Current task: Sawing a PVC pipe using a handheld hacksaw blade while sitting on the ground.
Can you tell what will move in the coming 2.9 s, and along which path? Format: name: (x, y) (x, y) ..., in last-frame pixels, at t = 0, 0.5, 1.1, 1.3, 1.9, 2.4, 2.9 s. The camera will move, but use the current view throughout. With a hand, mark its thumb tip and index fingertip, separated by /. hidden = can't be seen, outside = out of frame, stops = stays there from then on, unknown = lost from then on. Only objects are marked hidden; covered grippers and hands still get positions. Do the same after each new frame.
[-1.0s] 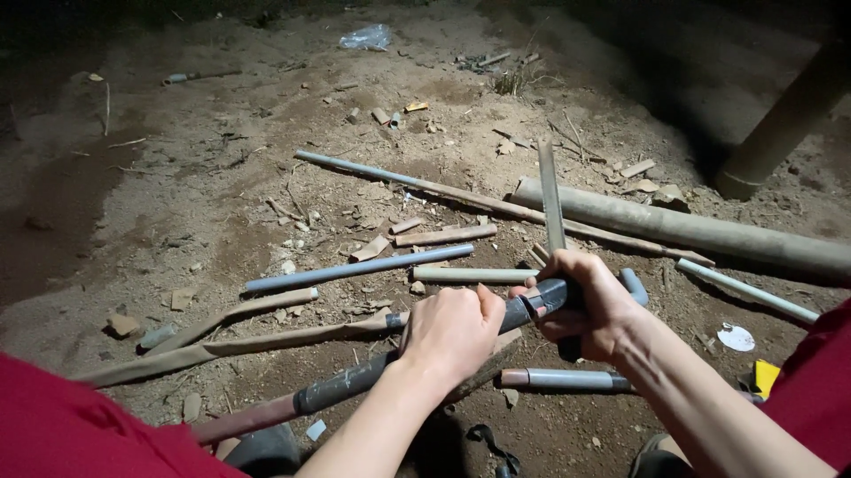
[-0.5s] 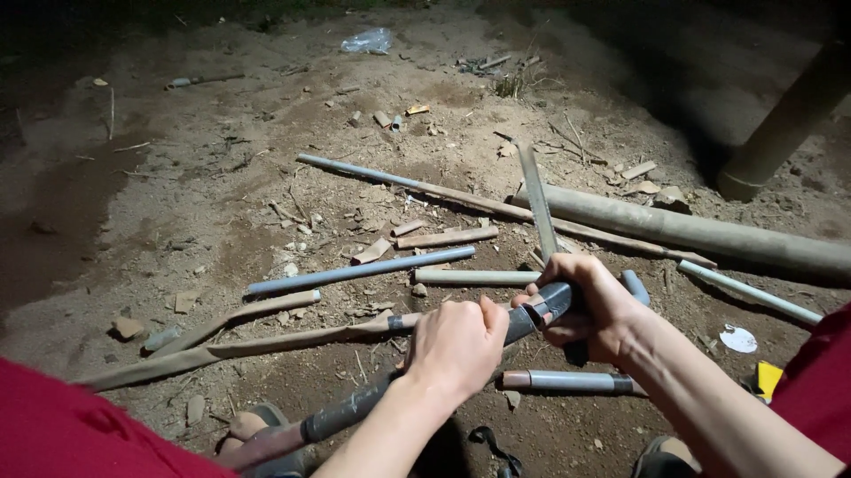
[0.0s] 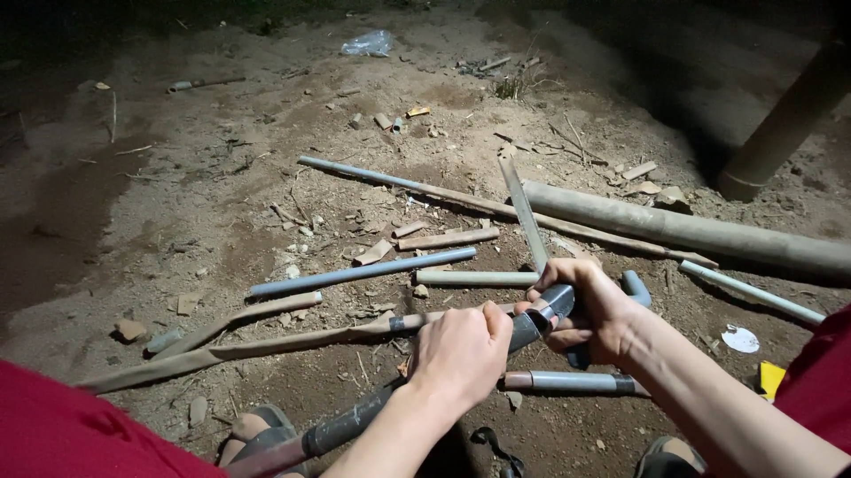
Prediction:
dark grey PVC pipe with reddish end: (521, 329) (566, 349) (544, 318) (540, 319) (536, 320) (523, 300) (516, 266)
hacksaw blade: (527, 223) (510, 231) (573, 199) (578, 202) (583, 222) (591, 232) (599, 241)
left hand: (494, 309)/(488, 353) (535, 318)/(524, 370) (516, 290)/(502, 334) (513, 290)/(500, 336) (502, 292)/(494, 336) (505, 255)/(503, 325) (528, 278)/(522, 268)
right hand: (547, 278)/(540, 293) (551, 263)/(578, 279) (568, 237)/(571, 255) (570, 236)/(574, 256) (571, 241)/(579, 266) (562, 262)/(552, 274) (573, 242)/(569, 261)

